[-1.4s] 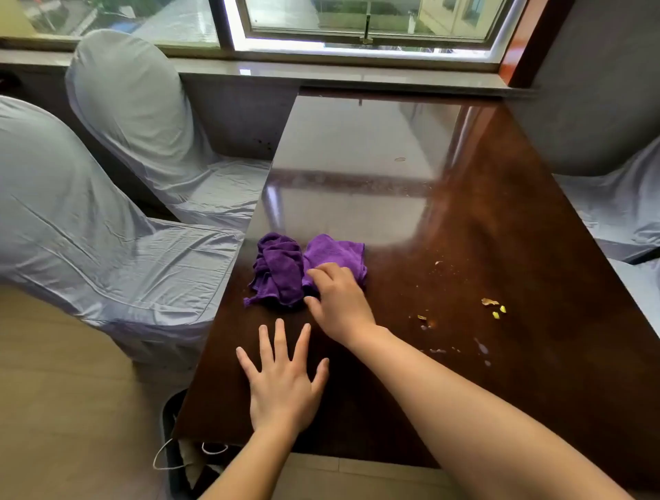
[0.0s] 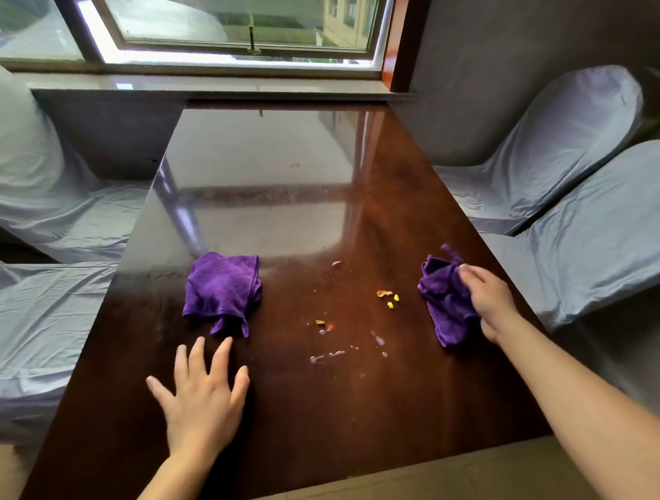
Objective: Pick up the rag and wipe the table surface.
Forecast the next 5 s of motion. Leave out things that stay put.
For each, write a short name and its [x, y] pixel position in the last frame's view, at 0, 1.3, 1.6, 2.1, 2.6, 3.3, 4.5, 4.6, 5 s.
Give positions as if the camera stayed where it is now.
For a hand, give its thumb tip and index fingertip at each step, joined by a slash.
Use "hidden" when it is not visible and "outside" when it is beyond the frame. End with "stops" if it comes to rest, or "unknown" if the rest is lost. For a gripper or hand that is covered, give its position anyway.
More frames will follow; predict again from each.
dark purple rag: [448, 299] [380, 322] [359, 319] [304, 347] [406, 362] [354, 342] [200, 416] [266, 379] [229, 386]
yellow and brown food scraps: [389, 298] [351, 335] [323, 352] [316, 382] [302, 378] [302, 378] [211, 400] [208, 408] [208, 408]
left hand: [242, 373]/[224, 343] [245, 372]/[226, 345] [245, 371]/[226, 344] [244, 372]/[225, 346] [244, 371]/[225, 345] [231, 373]/[226, 346] [139, 420]/[147, 382] [135, 419]/[142, 386] [134, 421]/[141, 388]
right hand: [460, 265]/[453, 265] [375, 333]/[387, 312] [363, 309]/[368, 293] [319, 351]/[309, 330] [404, 378]/[414, 352] [351, 334]/[355, 316] [221, 392]/[230, 364] [271, 360]/[283, 340] [234, 384]/[238, 361]

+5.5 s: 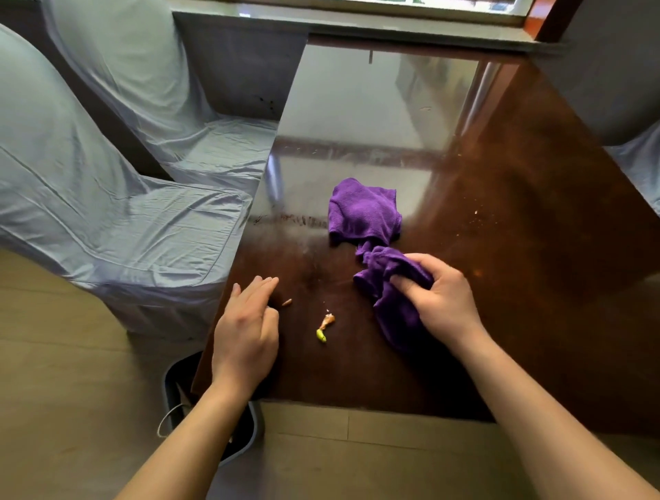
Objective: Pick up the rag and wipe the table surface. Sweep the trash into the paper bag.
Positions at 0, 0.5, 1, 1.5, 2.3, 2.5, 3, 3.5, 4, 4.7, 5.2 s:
dark purple rag: [393, 294] [308, 272] [382, 299] [323, 329] [277, 313] [276, 311] [296, 324] [231, 314] [226, 316] [230, 318] [250, 323]
brown paper bag with handles: [191, 410] [191, 410] [191, 410] [191, 410] [191, 410] [191, 410] [191, 410] [191, 410] [199, 405] [193, 399] [151, 413]
yellow and brown food scraps: [324, 327] [324, 327] [324, 327] [312, 346] [292, 337] [283, 337] [283, 337] [283, 337] [283, 337] [283, 337] [247, 333]
left hand: [264, 309]/[274, 279] [230, 311]/[242, 276] [240, 330]/[250, 296] [236, 333]/[250, 295] [187, 364]/[185, 336] [186, 381]/[183, 353] [164, 436]/[165, 412] [176, 439]/[172, 425] [210, 424]/[195, 436] [177, 417]/[177, 409] [136, 433]/[133, 413]
right hand: [386, 283]/[389, 263] [307, 267]/[306, 241] [389, 300]/[385, 275] [308, 352]/[330, 311] [273, 326]/[272, 291] [270, 323]/[272, 290] [291, 315]/[296, 282] [224, 318]/[229, 290] [218, 326]/[221, 295] [221, 322]/[225, 290] [260, 306]/[259, 274]

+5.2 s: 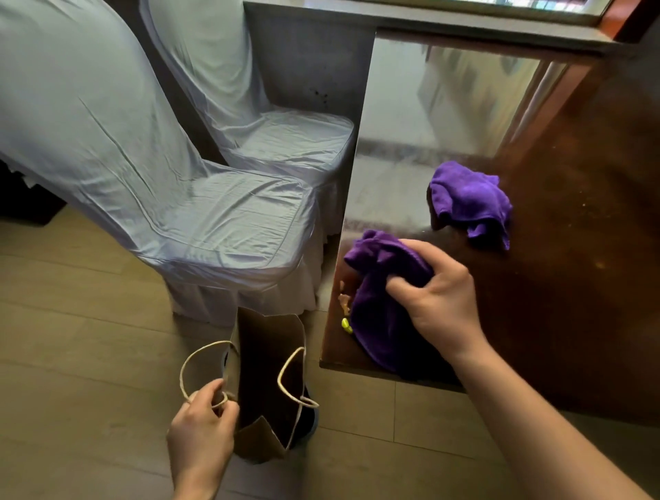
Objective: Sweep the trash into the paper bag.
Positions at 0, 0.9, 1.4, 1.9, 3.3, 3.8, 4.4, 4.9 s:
dark purple rag: [382, 294] [371, 293] [379, 277] [370, 282] [347, 386] [403, 322] [358, 303] [355, 305]
brown paper bag with handles: [266, 381] [333, 383] [338, 379] [335, 380] [339, 433] [303, 398] [273, 352] [260, 354]
yellow and brown food scraps: [345, 311] [340, 324] [345, 320] [345, 320] hidden hidden hidden hidden
left hand: [230, 404]/[226, 384] [278, 400]/[276, 373] [283, 392]/[282, 367] [283, 386]/[282, 364] [297, 421]/[296, 394] [264, 417]/[262, 395] [233, 382]/[231, 367] [224, 392]/[216, 379]
right hand: [393, 277]/[394, 243] [390, 318]/[361, 284] [372, 287]/[365, 244] [370, 284]/[357, 254] [346, 378]/[329, 350] [394, 293]/[386, 274] [353, 278]/[350, 258] [351, 280]/[347, 261]

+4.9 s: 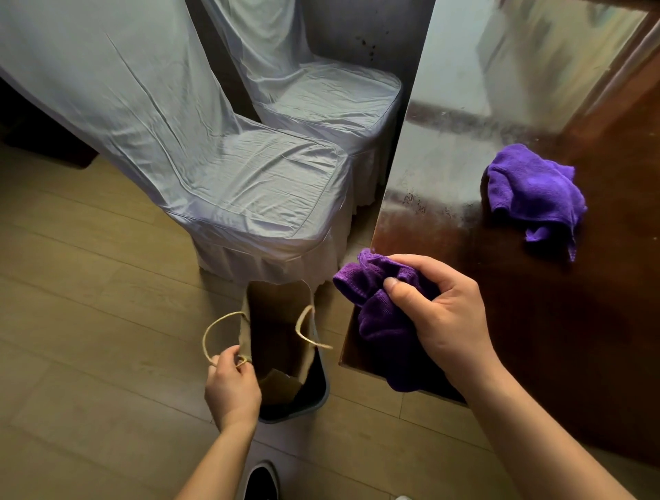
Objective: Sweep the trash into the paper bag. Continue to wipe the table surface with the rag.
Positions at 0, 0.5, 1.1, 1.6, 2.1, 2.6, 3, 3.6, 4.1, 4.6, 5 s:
dark purple rag: [386, 311] [384, 313] [382, 316] [395, 314] [626, 359] [614, 309] [586, 99] [507, 164] [477, 151] [483, 154] [483, 154]
light purple rag: [536, 193] [536, 193] [536, 193] [536, 193] [536, 193] [536, 193] [536, 193] [546, 189] [561, 166] [560, 191] [645, 302]
brown paper bag with handles: [278, 340] [292, 340] [297, 371] [297, 371] [297, 371] hidden hidden hidden hidden hidden hidden
left hand: [241, 363]/[234, 349] [256, 361]/[249, 346] [277, 357]/[260, 328] [316, 316]/[298, 276] [524, 304]/[520, 259] [533, 276]/[516, 243] [497, 243]/[481, 207] [505, 204]/[504, 137] [468, 177]/[466, 132] [515, 218]/[519, 169] [576, 252]/[574, 221]
right hand: [385, 282]/[383, 261] [386, 282]/[385, 260] [385, 287]/[384, 265] [400, 283]/[399, 262] outside [649, 249]/[646, 240] [655, 37]/[641, 38] [553, 139]/[550, 122] [570, 171]/[578, 139] [540, 195]/[534, 175] outside/[627, 270]

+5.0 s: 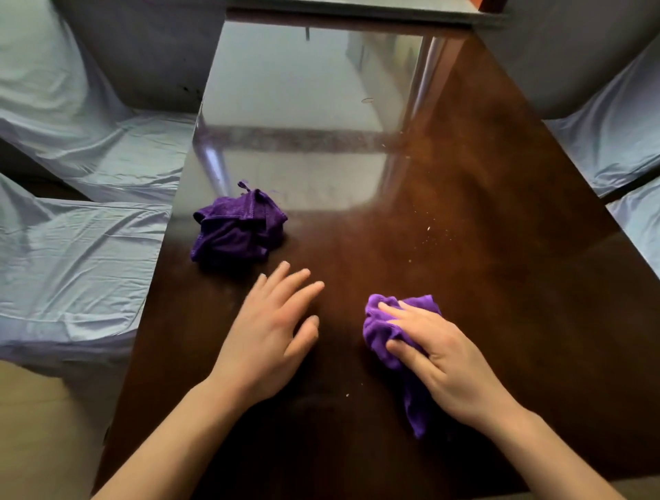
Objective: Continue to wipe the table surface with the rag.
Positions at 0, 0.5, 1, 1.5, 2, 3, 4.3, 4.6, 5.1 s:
light purple rag: [400, 332] [351, 397] [388, 363] [501, 265] [506, 251] [452, 205] [487, 201] [363, 217] [360, 206]
left hand: [315, 318]/[322, 279] [309, 320]/[311, 283] [334, 304]/[331, 265] [361, 259]/[345, 221] [367, 263]/[354, 222] [365, 261]/[353, 223] [351, 259]/[340, 231] [343, 259]/[330, 240] [334, 263]/[325, 247]
right hand: [385, 341]/[373, 312] [344, 432]/[337, 407] [351, 392]/[348, 364] [464, 252]/[470, 238] [503, 253]/[503, 231] [421, 200]/[419, 189] [469, 191]/[475, 177] [341, 228]/[335, 212] [338, 223]/[330, 203]

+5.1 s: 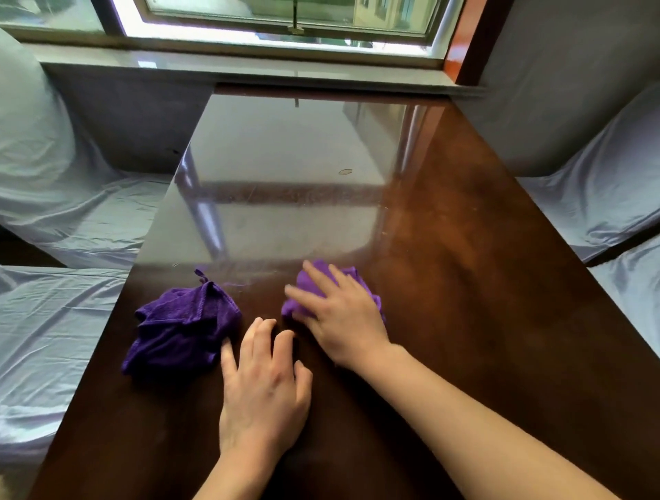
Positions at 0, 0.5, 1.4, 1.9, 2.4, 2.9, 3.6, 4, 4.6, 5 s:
light purple rag: [330, 294] [441, 336] [590, 378] [566, 362] [529, 314] [423, 325] [598, 456] outside [267, 426] [157, 417]
left hand: [296, 369]/[288, 345] [323, 382]/[320, 341] [329, 380]/[330, 340] [327, 377]/[329, 336] [332, 379]/[330, 337] [332, 377]/[330, 336] [264, 499]/[271, 427] outside/[252, 439] outside/[130, 449] outside/[69, 451]
right hand: [303, 317]/[297, 291] [407, 352]/[404, 325] [569, 377]/[564, 347] [555, 363]/[551, 336] [486, 309]/[485, 293] [398, 321]/[397, 298] [551, 463]/[550, 428] outside [218, 465]/[213, 418] [110, 437]/[108, 404]

